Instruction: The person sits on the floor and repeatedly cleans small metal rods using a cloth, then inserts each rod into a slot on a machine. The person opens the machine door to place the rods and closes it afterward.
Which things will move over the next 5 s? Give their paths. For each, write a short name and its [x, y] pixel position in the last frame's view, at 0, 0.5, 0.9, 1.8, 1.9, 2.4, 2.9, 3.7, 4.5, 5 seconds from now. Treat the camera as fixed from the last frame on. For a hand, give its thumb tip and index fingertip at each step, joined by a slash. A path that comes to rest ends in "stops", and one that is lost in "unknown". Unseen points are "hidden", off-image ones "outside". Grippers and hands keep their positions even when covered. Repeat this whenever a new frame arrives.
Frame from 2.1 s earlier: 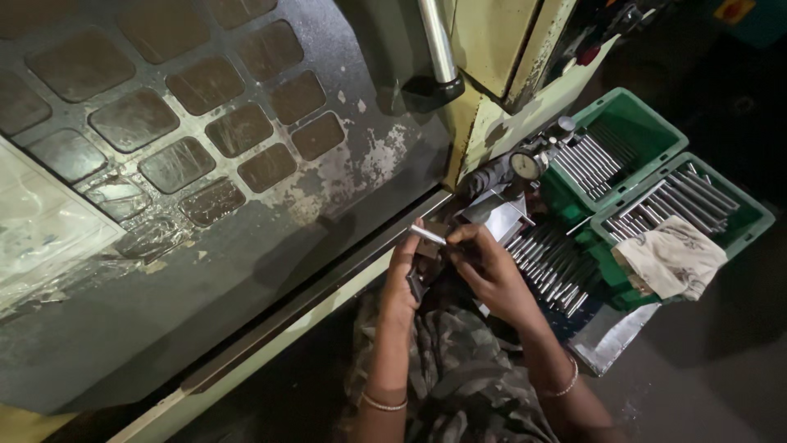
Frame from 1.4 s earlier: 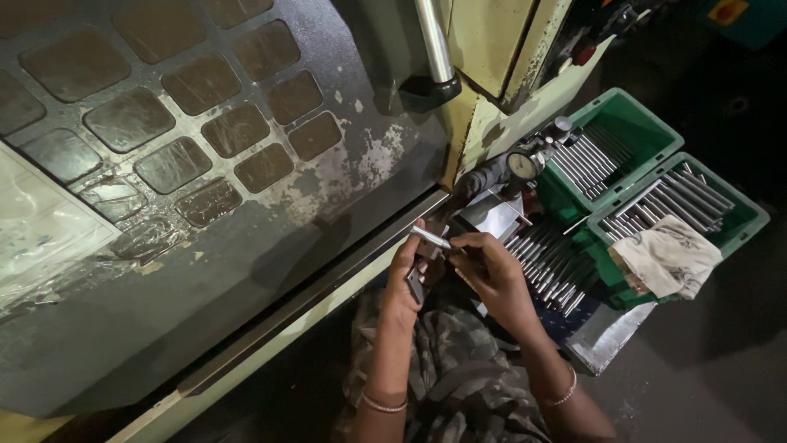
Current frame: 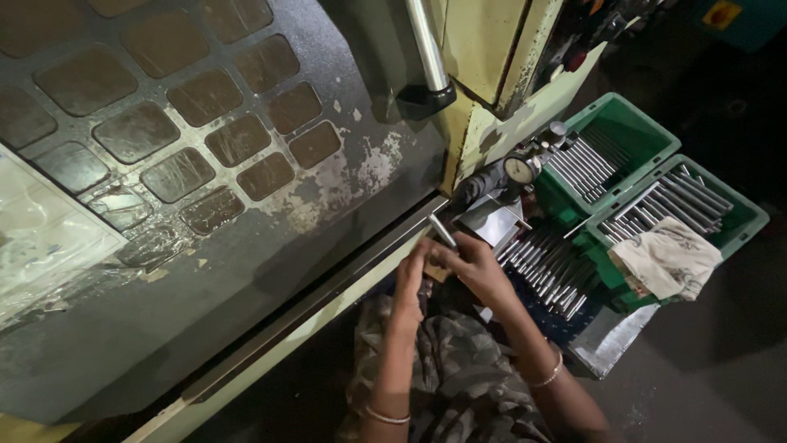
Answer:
shiny metal rod: [453, 242] [525, 225] [507, 218] [531, 211] [549, 201] [578, 166] [550, 183] [511, 183] [526, 166] [594, 142]
small dark metal gauge block: [438, 257] [489, 228] [478, 230] hidden hidden hidden hidden hidden hidden hidden
left hand: [420, 242]/[436, 251] [464, 207]/[490, 208] [463, 212]/[479, 210] [487, 210]/[489, 201] [491, 214]/[485, 203] [492, 208]/[492, 199] [490, 206]/[492, 201] [446, 209]/[450, 206] [464, 204]/[464, 204] [481, 202]/[481, 202]
right hand: [437, 250]/[437, 251] [516, 234]/[524, 222] [503, 227]/[512, 218] [523, 219]/[525, 221] [542, 203]/[545, 202] [567, 165]/[581, 155] [542, 191]/[543, 186] [501, 195]/[500, 183] [512, 175]/[514, 164] [593, 140]/[585, 144]

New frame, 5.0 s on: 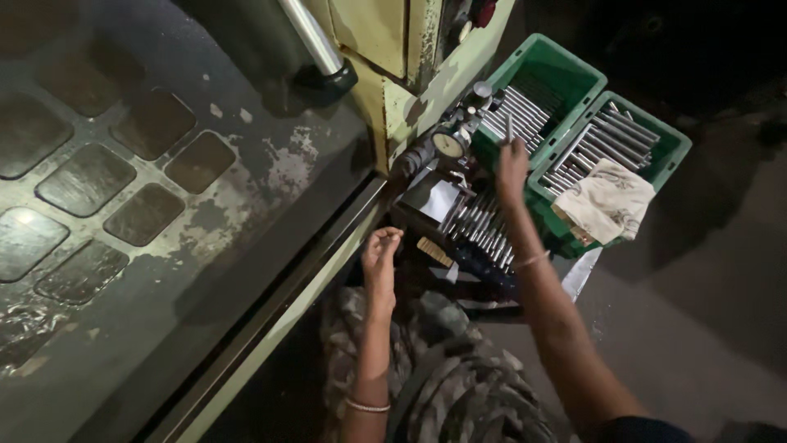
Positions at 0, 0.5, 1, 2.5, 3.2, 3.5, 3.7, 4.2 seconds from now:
shiny metal rod: [509, 137] [527, 116] [501, 147] stops
shiny metal rod: hidden hidden hidden [363, 364] [270, 406] [292, 419] [298, 413] [346, 384]
left hand: [395, 236]/[396, 233] [490, 218]/[489, 214] [527, 242]/[493, 217] [326, 390]/[338, 336] [159, 435]/[196, 373] [220, 415]/[232, 376] [263, 397]/[271, 372] [292, 368]/[310, 365]
right hand: [507, 134]/[500, 139] [514, 101]/[520, 114] [509, 174]/[520, 174] [392, 339]/[364, 352] [287, 372]/[248, 373] [272, 405]/[242, 398] [244, 442]/[241, 429] [327, 396]/[313, 394]

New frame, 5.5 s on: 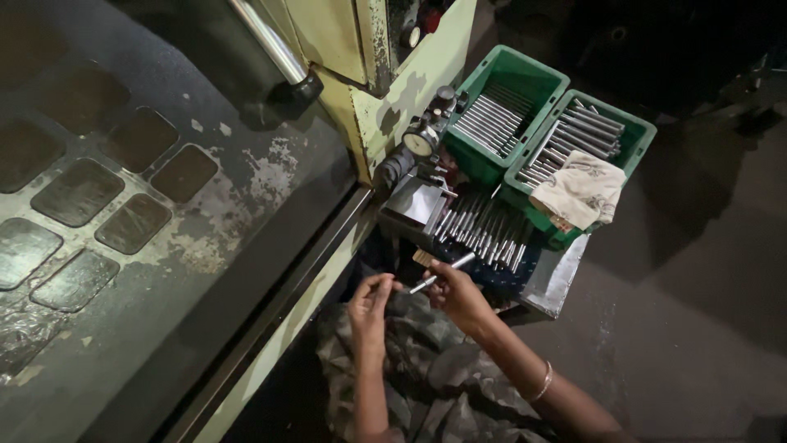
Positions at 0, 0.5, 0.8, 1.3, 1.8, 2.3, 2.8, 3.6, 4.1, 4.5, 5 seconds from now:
shiny metal rod: [441, 273] [456, 275] [528, 217] [531, 211] [562, 205] [569, 235] [534, 230] [506, 232] [529, 236] [538, 245] [545, 223]
left hand: [387, 281]/[392, 276] [412, 299]/[411, 281] [439, 279]/[440, 267] [535, 230]/[504, 201] [517, 210]/[514, 223] [508, 224]/[524, 239] [466, 220]/[488, 226] [477, 204]/[456, 215] [517, 217]/[494, 215] [495, 212]/[508, 220] [499, 205]/[500, 204]
right hand: [435, 260]/[427, 275] [447, 269]/[441, 268] [519, 225]/[515, 202] [517, 210]/[522, 182] [540, 207]/[559, 179] [553, 227]/[562, 205] [529, 233]/[524, 206] [499, 232]/[493, 207] [516, 238]/[521, 209] [523, 246]/[532, 217] [530, 219]/[538, 200]

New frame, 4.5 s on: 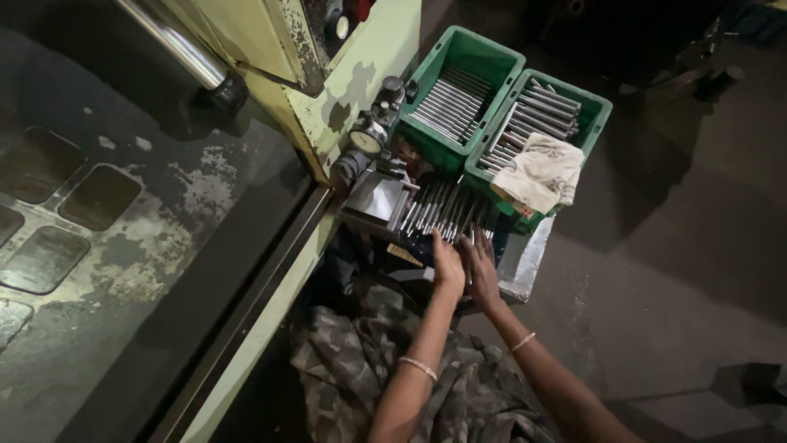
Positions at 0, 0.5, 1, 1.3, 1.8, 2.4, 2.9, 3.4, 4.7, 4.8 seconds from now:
shiny metal rod: [471, 256] [478, 232] [479, 224] [477, 223] [472, 242] [285, 272] outside outside outside outside
left hand: [430, 222]/[449, 225] [433, 214]/[440, 210] [464, 215]/[433, 190] [457, 214]/[431, 187] [450, 228]/[449, 207] outside outside outside outside outside
right hand: [457, 257]/[462, 227] [464, 228]/[470, 207] [467, 217]/[474, 198] [465, 216]/[472, 197] [459, 237]/[466, 221] [270, 271]/[257, 249] outside outside outside outside

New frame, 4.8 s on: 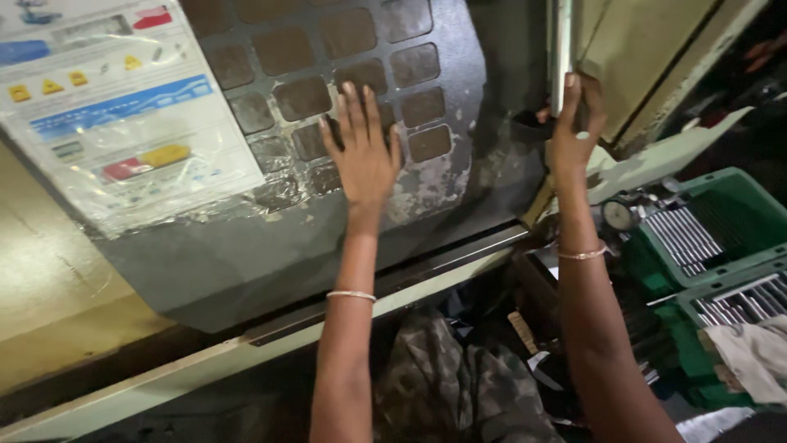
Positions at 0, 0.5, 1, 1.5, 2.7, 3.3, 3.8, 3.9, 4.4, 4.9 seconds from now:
shiny metal rod: [582, 111] [586, 108] [590, 115] [590, 119] [585, 128] [585, 127] [597, 172] [624, 198] [674, 320] [643, 355]
gray sliding machine door with grid window and handle: [363, 133] [363, 133] [363, 133] [363, 133] [363, 133] [363, 133] [363, 133] [363, 133] [363, 133] [371, 181]
left hand: [392, 126]/[363, 89] [409, 130]/[399, 91] [440, 169]/[446, 136] [421, 160]/[421, 131] [437, 194]/[441, 168] [425, 173]/[424, 148] [533, 123]/[522, 102] [597, 87]/[559, 58] [636, 89]/[621, 79] [594, 127]/[580, 123]
right hand: [574, 79]/[564, 78] [578, 75]/[565, 77] [583, 82]/[569, 80] [584, 85]/[570, 82] [579, 95]/[564, 94] [576, 93]/[564, 94] [591, 145]/[595, 126] [620, 176]/[612, 160] [693, 307]/[654, 298] [657, 341]/[623, 332]

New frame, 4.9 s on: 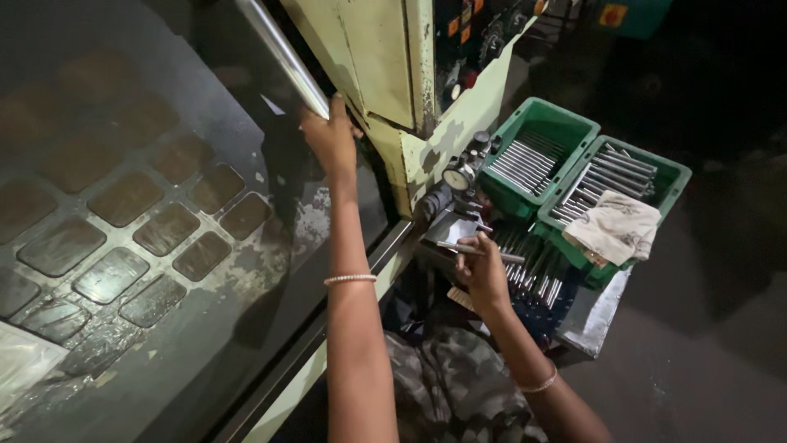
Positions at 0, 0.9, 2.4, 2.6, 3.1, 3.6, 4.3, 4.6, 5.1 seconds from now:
shiny metal rod: [482, 252] [474, 254] [472, 271] [479, 267] [502, 266] [512, 259] [497, 258] [514, 246] [496, 252]
gray sliding machine door with grid window and handle: [166, 229] [147, 233] [138, 241] [140, 242] [147, 244] [154, 240] [141, 243] stops
left hand: [339, 96]/[331, 98] [321, 97]/[315, 97] [318, 101]/[311, 102] [323, 101]/[315, 103] [330, 104]/[318, 106] [344, 111]/[339, 112] [328, 104]/[323, 104] stops
right hand: [484, 236]/[462, 244] [476, 241]/[459, 247] [459, 257]/[446, 258] [473, 256]/[452, 257] [505, 250]/[481, 245] [511, 243]/[490, 242] [499, 243]/[478, 241] [511, 233]/[494, 226] [480, 239]/[467, 235]

